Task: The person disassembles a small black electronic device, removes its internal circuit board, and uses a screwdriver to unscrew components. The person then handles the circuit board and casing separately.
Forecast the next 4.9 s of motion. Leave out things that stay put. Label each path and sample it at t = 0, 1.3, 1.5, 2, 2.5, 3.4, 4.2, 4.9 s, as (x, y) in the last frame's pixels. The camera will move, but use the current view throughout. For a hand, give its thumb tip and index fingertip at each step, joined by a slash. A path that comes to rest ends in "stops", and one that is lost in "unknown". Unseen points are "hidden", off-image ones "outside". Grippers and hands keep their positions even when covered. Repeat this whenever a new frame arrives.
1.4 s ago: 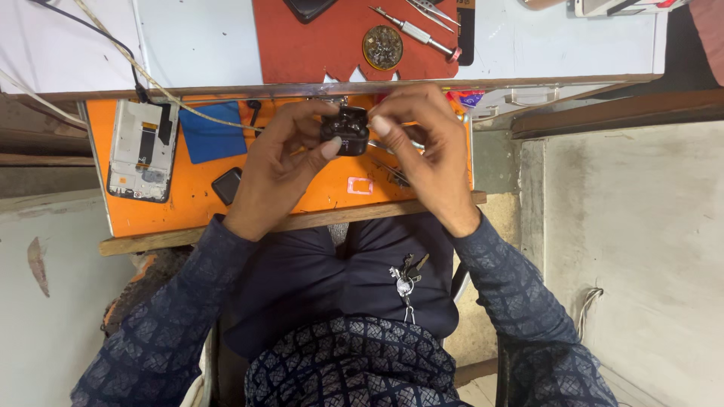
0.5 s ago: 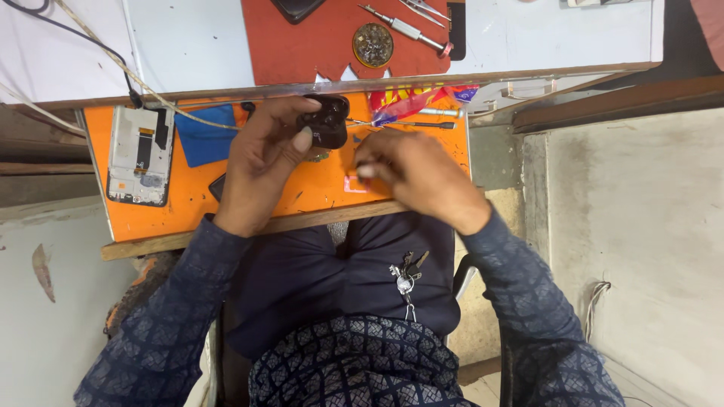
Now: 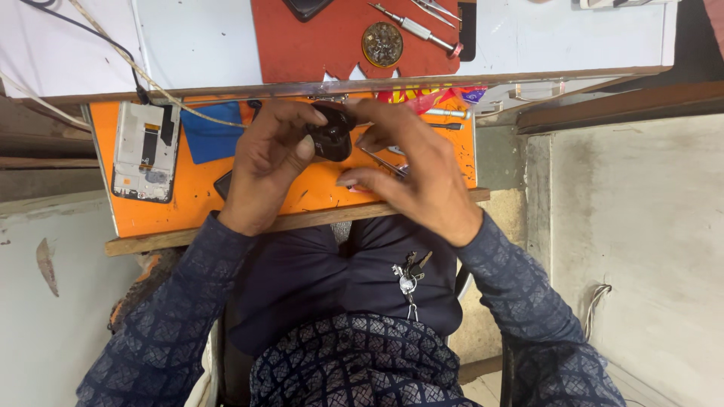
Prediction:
black earbud charging case: (330, 132) (343, 128) (347, 119) (359, 120) (369, 119) (368, 123) (363, 128) (361, 127)
black wireless earbud: hidden (311, 133) (274, 73) (272, 39) (275, 28) stops
left hand: (315, 144)/(315, 121) (309, 136)/(306, 118) (273, 78)/(264, 70) (270, 73)/(256, 41) (322, 118)/(309, 67) (349, 149)/(353, 98) (347, 153)/(352, 103) (342, 152)/(348, 98)
right hand: (346, 180)/(358, 108) (361, 151)/(371, 104) (365, 148)/(379, 94) (372, 148)/(393, 95) (389, 141)/(415, 97) (384, 145)/(411, 108) (379, 150)/(400, 115) (376, 149)/(399, 113)

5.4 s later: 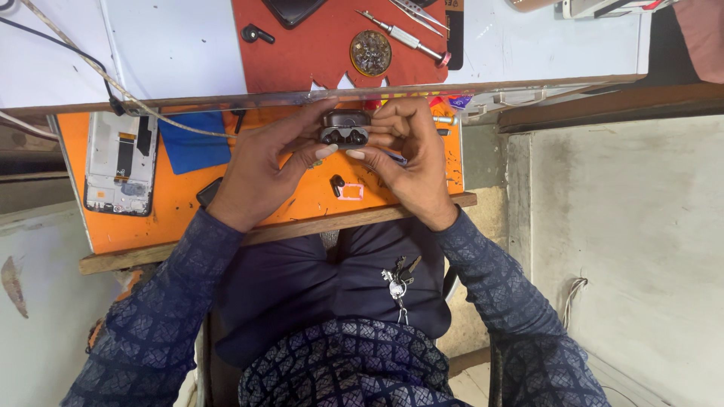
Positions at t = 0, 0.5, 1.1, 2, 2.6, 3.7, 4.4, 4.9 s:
black earbud charging case: (344, 129) (328, 132) (320, 131) (329, 147) (300, 176) (305, 166) stops
thin metal pry tool with grey-blue handle: (397, 157) (397, 157) (397, 157) (397, 157) (368, 155) (312, 174) (308, 172) (315, 174)
left hand: (329, 156)/(331, 99) (332, 158)/(331, 103) (317, 143)/(323, 96) (325, 158)/(328, 125) (300, 173)/(304, 158) (296, 165)/(304, 147) stops
right hand: (359, 151)/(382, 116) (361, 149)/(356, 121) (359, 143)/(350, 107) (383, 121)/(369, 107) (375, 162)/(374, 145) (343, 173)/(329, 164) (335, 174)/(330, 164) (347, 182)/(332, 169)

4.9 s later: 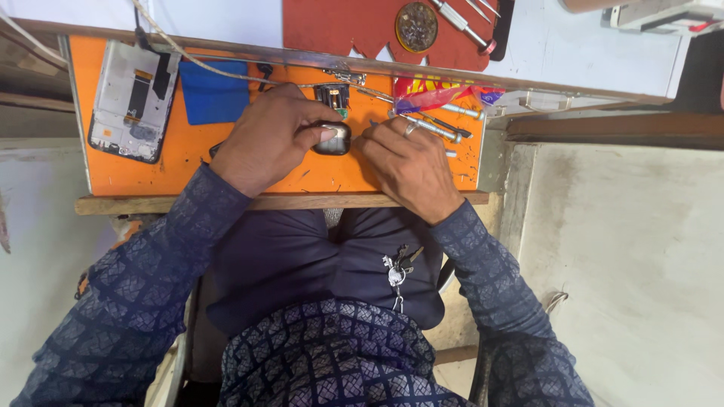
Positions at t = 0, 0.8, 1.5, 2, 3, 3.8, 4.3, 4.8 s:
black earbud charging case: (331, 138) (332, 141) (333, 143) (333, 146) (338, 165) (339, 171) (342, 168) (336, 156)
thin metal pry tool with grey-blue handle: (365, 144) (375, 149) (367, 154) (363, 155) hidden hidden hidden (376, 161)
left hand: (323, 134)/(335, 119) (327, 137)/(335, 122) (325, 141)/(336, 126) (326, 135)/(336, 126) (339, 159)/(340, 140) (342, 173)/(341, 153) (342, 165)/(348, 142) (337, 156)/(312, 138)
right hand: (374, 160)/(362, 144) (361, 151)/(359, 145) (359, 157)/(361, 150) (361, 159)/(363, 152) (382, 168)/(363, 154) (380, 168)/(362, 162) (385, 166)/(374, 152) (378, 168)/(375, 161)

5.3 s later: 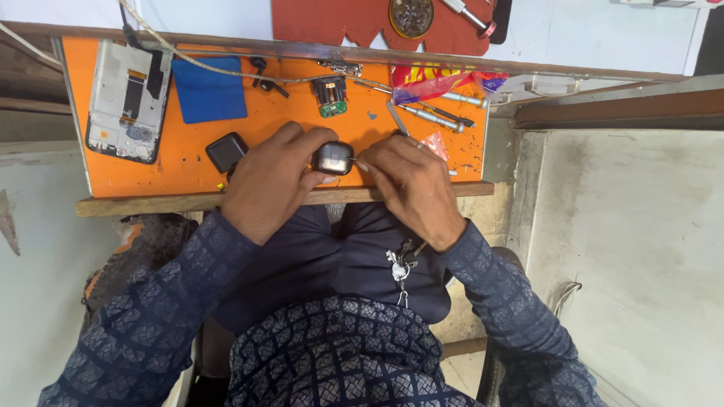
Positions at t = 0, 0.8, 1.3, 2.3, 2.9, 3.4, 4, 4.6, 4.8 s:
black earbud charging case: (333, 158) (333, 159) (333, 160) (333, 156) (339, 141) (340, 131) (339, 133) stops
thin metal pry tool with grey-blue handle: (364, 164) (361, 165) (358, 166) (401, 176) hidden hidden (363, 149) (402, 173) (396, 168)
left hand: (327, 178)/(331, 142) (326, 180)/(332, 141) (323, 179)/(334, 139) (327, 180)/(333, 139) (345, 161)/(343, 120) (351, 149)/(348, 102) (352, 156)/(348, 93) (349, 149)/(344, 98) (346, 149)/(345, 102)
right hand: (370, 169)/(364, 159) (373, 172)/(361, 159) (369, 173)/(364, 164) (367, 186)/(363, 171) (372, 168)/(365, 152) (371, 166)/(364, 148) (370, 167)/(366, 152) (365, 166)/(360, 150) (364, 164)/(358, 149)

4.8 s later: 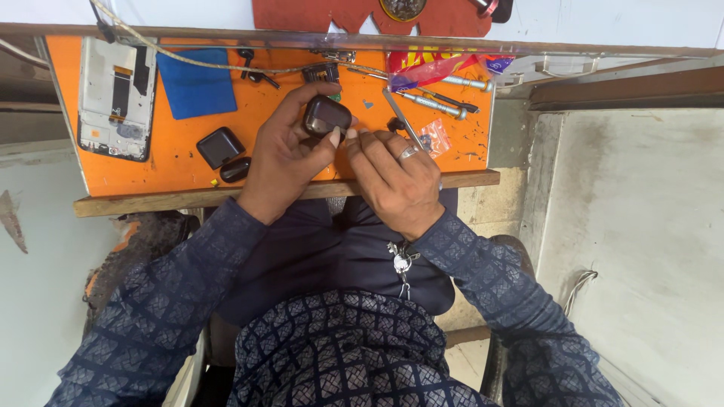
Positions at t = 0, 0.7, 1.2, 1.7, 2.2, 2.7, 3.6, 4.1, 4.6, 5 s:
black earbud charging case: (327, 116) (333, 120) (337, 122) (338, 121) (338, 124) (340, 124) (346, 120) (339, 118) stops
thin metal pry tool with grey-blue handle: (391, 153) (364, 133) (364, 140) (376, 148) (388, 155) (399, 162) (399, 160) (381, 148) (364, 135) (363, 135)
left hand: (341, 135)/(338, 86) (349, 143)/(347, 82) (350, 145)/(350, 86) (351, 147)/(349, 87) (352, 146)/(349, 91) (356, 144)/(351, 85) (339, 135)/(351, 88) (333, 128)/(343, 90) stops
right hand: (359, 150)/(351, 135) (371, 137)/(366, 125) (361, 140)/(356, 127) (359, 142)/(357, 131) (356, 149)/(356, 135) (359, 155)/(353, 133) (360, 154)/(352, 134) (362, 140)/(360, 126) (367, 141)/(365, 127) (369, 140)/(366, 128)

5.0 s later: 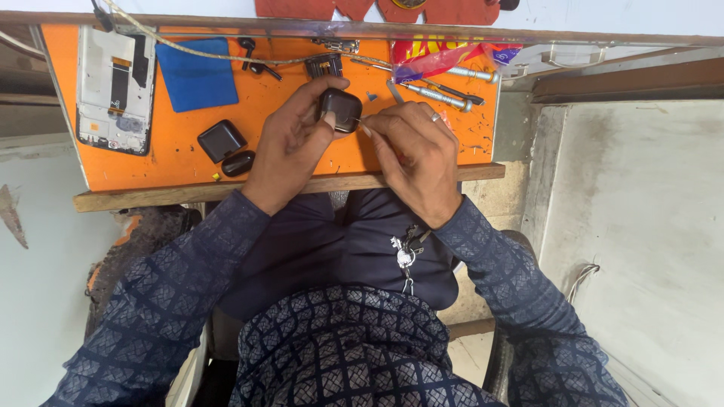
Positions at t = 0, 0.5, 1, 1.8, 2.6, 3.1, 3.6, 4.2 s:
thin metal pry tool with grey-blue handle: (366, 127) (369, 128) (413, 148) (387, 140) (379, 138) (362, 125) (350, 129) (350, 129)
left hand: (333, 119)/(343, 83) (334, 120)/(348, 82) (335, 113)/(345, 78) (337, 126)/(350, 87) (332, 131)/(347, 87) (337, 134)/(331, 94) (340, 131)/(334, 89) (343, 133)/(337, 92)
right hand: (373, 132)/(369, 119) (371, 136)/(367, 124) (365, 143)/(360, 127) (372, 135)/(371, 129) (369, 136)/(369, 132) (367, 131)/(363, 121) (357, 137)/(353, 125) (359, 140)/(353, 123)

